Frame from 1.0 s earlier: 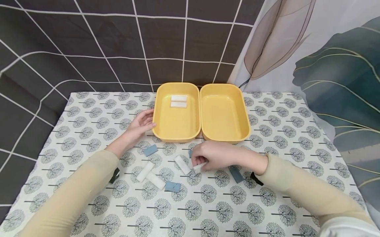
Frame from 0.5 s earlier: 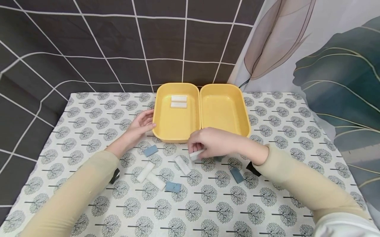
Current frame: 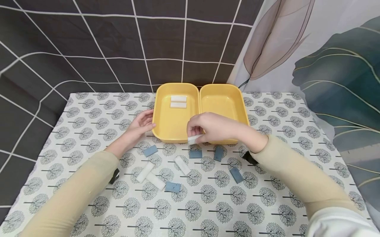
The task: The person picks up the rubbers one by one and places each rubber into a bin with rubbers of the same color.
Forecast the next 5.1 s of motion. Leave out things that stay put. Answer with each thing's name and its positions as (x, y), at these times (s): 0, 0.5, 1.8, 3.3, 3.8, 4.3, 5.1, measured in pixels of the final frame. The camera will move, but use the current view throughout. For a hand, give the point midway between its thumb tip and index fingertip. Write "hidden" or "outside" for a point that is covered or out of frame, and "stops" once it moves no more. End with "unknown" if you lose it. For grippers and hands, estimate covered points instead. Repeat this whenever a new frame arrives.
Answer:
white rectangular rubber: (195, 139) (192, 126) (183, 108) (178, 112) stops
right hand: (196, 141) (193, 126) (184, 106) (177, 110) stops

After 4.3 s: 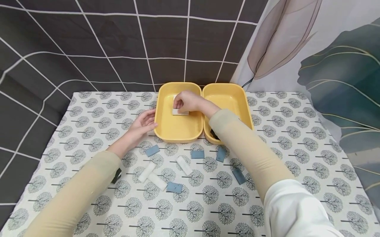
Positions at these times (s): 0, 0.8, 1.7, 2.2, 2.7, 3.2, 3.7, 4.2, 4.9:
right hand: (179, 110) (179, 111) (179, 111) (178, 106) (180, 103) (184, 109) (188, 124) (189, 142) (189, 162)

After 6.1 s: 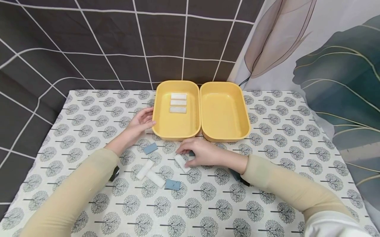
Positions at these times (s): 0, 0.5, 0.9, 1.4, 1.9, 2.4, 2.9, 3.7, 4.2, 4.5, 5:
white rectangular rubber: (182, 163) (182, 163) (182, 164) (182, 164) (181, 165) (182, 164) (180, 158) (181, 127) (178, 119) stops
right hand: (182, 161) (182, 162) (182, 162) (181, 163) (181, 164) (180, 164) (179, 158) (180, 126) (178, 118) stops

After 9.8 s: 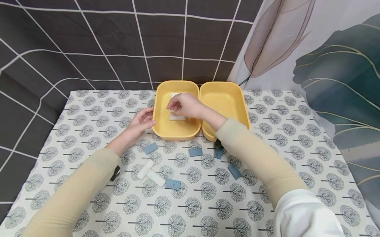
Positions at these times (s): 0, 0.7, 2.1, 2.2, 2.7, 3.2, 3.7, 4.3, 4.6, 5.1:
right hand: (173, 112) (162, 128) (147, 166) (147, 166) (146, 168) (146, 169) (146, 168) (146, 168) (146, 167) (149, 163)

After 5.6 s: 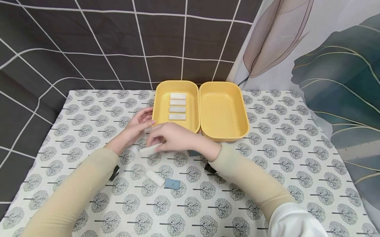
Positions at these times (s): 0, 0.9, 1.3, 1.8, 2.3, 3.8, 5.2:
white rectangular rubber: (150, 150) (169, 125) (175, 122) stops
right hand: (152, 151) (171, 124) (178, 120) (181, 120) stops

